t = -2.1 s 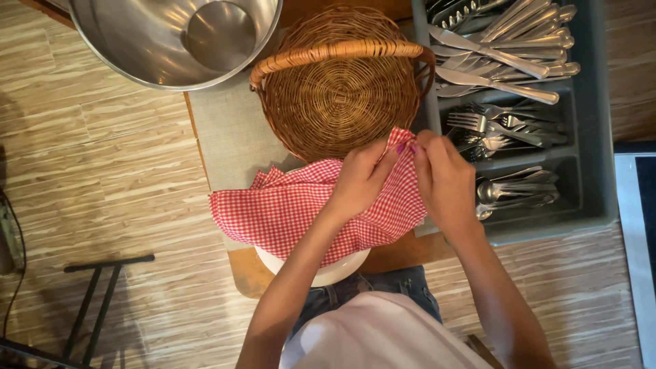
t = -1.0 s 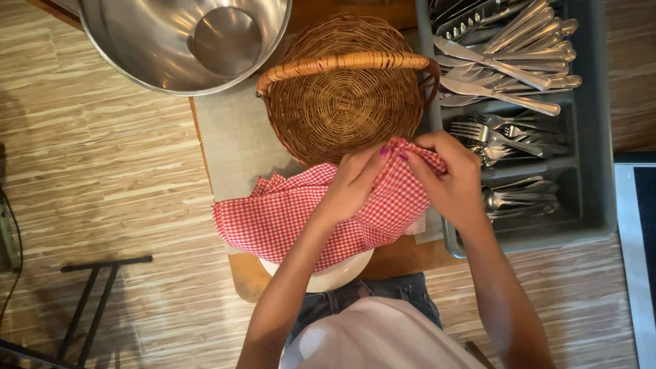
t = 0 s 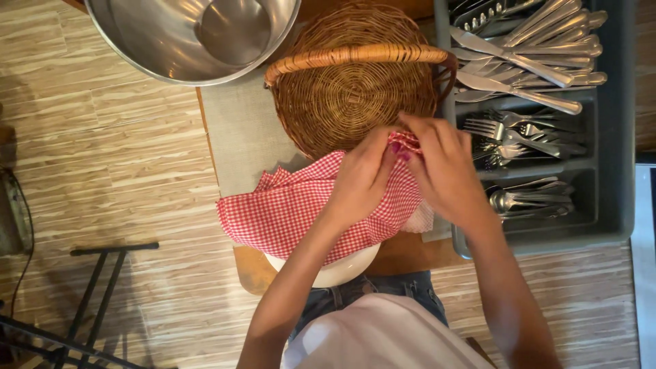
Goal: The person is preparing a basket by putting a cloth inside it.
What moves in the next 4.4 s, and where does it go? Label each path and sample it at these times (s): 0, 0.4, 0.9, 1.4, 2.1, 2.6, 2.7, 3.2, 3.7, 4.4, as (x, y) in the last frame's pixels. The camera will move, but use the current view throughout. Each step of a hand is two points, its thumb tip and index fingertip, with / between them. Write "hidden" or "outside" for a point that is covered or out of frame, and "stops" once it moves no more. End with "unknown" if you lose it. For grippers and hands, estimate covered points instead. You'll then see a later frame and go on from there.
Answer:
red and white checkered cloth: (320, 205) (322, 204) (323, 208) (321, 209) (357, 221) (376, 217) (378, 208) (379, 209) (373, 212) (386, 266)
left hand: (392, 150)/(400, 133) (401, 153)/(403, 136) (411, 166)/(394, 133) (410, 172)/(393, 171) (386, 165)/(389, 168) (400, 183)/(388, 179) (387, 182)/(376, 178) (403, 189)/(383, 169) (383, 187)/(372, 190) (382, 239)/(372, 242)
right hand: (408, 155)/(404, 125) (411, 148)/(418, 141) (415, 143)/(422, 140) (433, 122)/(440, 133) (458, 114)/(474, 115) (405, 142)/(422, 153) (422, 130)/(436, 149) (391, 155)/(416, 156) (398, 193)/(401, 179) (413, 196)/(408, 188)

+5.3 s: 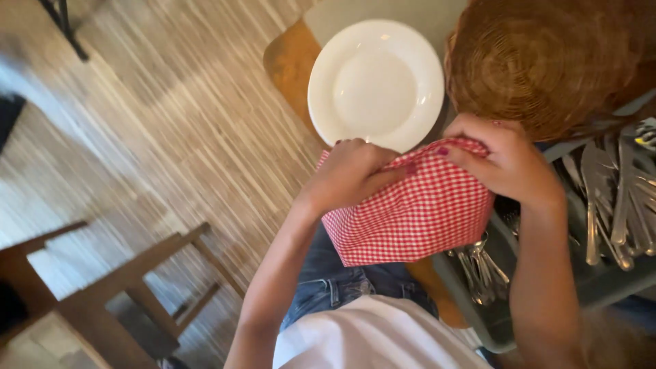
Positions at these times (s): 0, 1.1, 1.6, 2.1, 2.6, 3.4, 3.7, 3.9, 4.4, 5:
red and white checkered cloth: (408, 205) (418, 197) (404, 188) (413, 199) (411, 195) (410, 192) (418, 178) (409, 191) (424, 189) (423, 199)
left hand: (407, 174)/(393, 174) (411, 163)/(401, 157) (384, 156)/(383, 154) (412, 183)/(396, 160) (400, 169)/(402, 155) (402, 166)/(398, 156) (385, 156)/(381, 152) (403, 158)/(400, 149) (391, 169)/(373, 166) (396, 163)/(379, 168)
right hand: (444, 154)/(446, 144) (409, 141)/(431, 147) (429, 128)/(450, 133) (401, 147)/(417, 151) (417, 167)/(425, 162) (400, 160)/(417, 152) (439, 140)/(459, 134) (407, 155)/(420, 139) (425, 143)/(442, 144) (403, 158)/(417, 155)

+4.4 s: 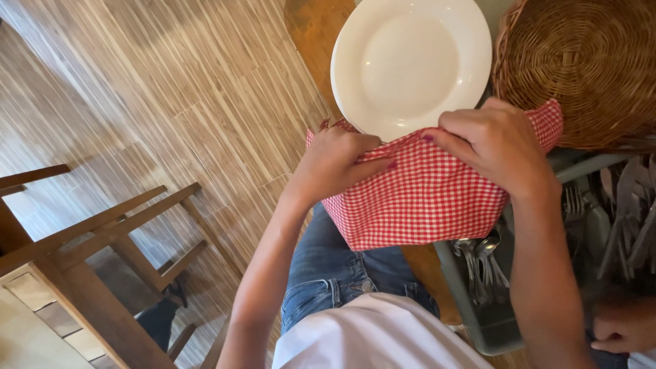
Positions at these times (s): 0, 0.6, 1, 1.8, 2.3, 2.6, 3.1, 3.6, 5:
red and white checkered cloth: (422, 188) (421, 199) (415, 195) (438, 181) (475, 166) (490, 155) (500, 135) (523, 143) (540, 186)
left hand: (392, 163)/(372, 158) (398, 158)/(379, 162) (396, 156)/(398, 150) (439, 141)/(437, 134) (500, 135)/(491, 122) (541, 146)/(541, 134) (552, 146)/(530, 135) (576, 155)/(550, 142) (580, 139)/(550, 133)
right hand: (429, 140)/(446, 142) (406, 153)/(419, 152) (415, 153)/(416, 144) (474, 162)/(492, 153) (531, 158)/(536, 152) (542, 147)/(551, 142) (571, 168)/(585, 189) (605, 175)/(602, 193) (572, 163)/(557, 186)

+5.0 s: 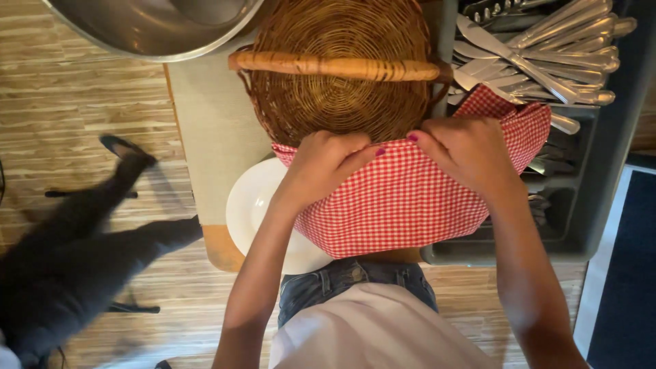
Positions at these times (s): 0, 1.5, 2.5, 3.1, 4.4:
red and white checkered cloth: (405, 190) (453, 183) (435, 188) (492, 157) (546, 106)
left hand: (377, 150)/(362, 160) (419, 157)/(402, 161) (427, 164)/(404, 167) (493, 157)/(480, 153) (480, 84)/(457, 67)
right hand: (412, 137)/(434, 146) (447, 128)/(463, 135) (447, 129)/(463, 137) (502, 179)/(517, 183) (616, 120)/(643, 93)

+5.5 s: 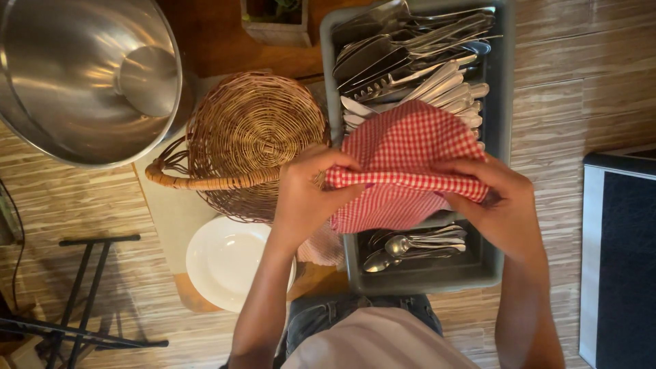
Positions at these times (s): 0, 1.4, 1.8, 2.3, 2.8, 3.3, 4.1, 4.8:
red and white checkered cloth: (407, 169) (382, 183) (327, 227) (248, 258) (220, 252) (232, 244) (227, 213) (219, 240)
left hand: (358, 189)/(357, 168) (344, 196)/(330, 171) (288, 253)/(232, 206) (232, 292)/(200, 259) (197, 278)/(168, 248) (174, 239)/(176, 233) (210, 213)/(212, 191) (209, 234)/(220, 221)
right hand: (442, 197)/(445, 162) (431, 179)/(449, 144) (381, 224)/(376, 214) (289, 266)/(280, 236) (262, 261)/(246, 225) (268, 206)/(274, 202) (218, 220)/(212, 187) (217, 230)/(193, 193)

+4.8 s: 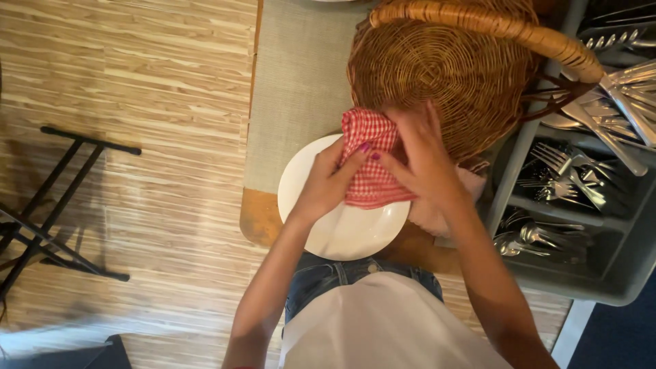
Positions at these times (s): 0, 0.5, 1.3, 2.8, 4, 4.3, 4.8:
red and white checkered cloth: (374, 162) (383, 166) (422, 88) (425, 75) (420, 77) (434, 87) (412, 99)
left hand: (364, 152)/(372, 142) (327, 156)/(331, 127) (393, 111)/(399, 69) (404, 105)/(404, 64) (410, 122)/(376, 75) (403, 111)/(381, 78) (369, 131)/(372, 112)
right hand: (376, 150)/(384, 94) (401, 159)/(393, 146) (423, 98)/(448, 59) (407, 139)/(409, 106) (438, 118)/(439, 101) (449, 132)/(462, 117) (440, 149)/(439, 148)

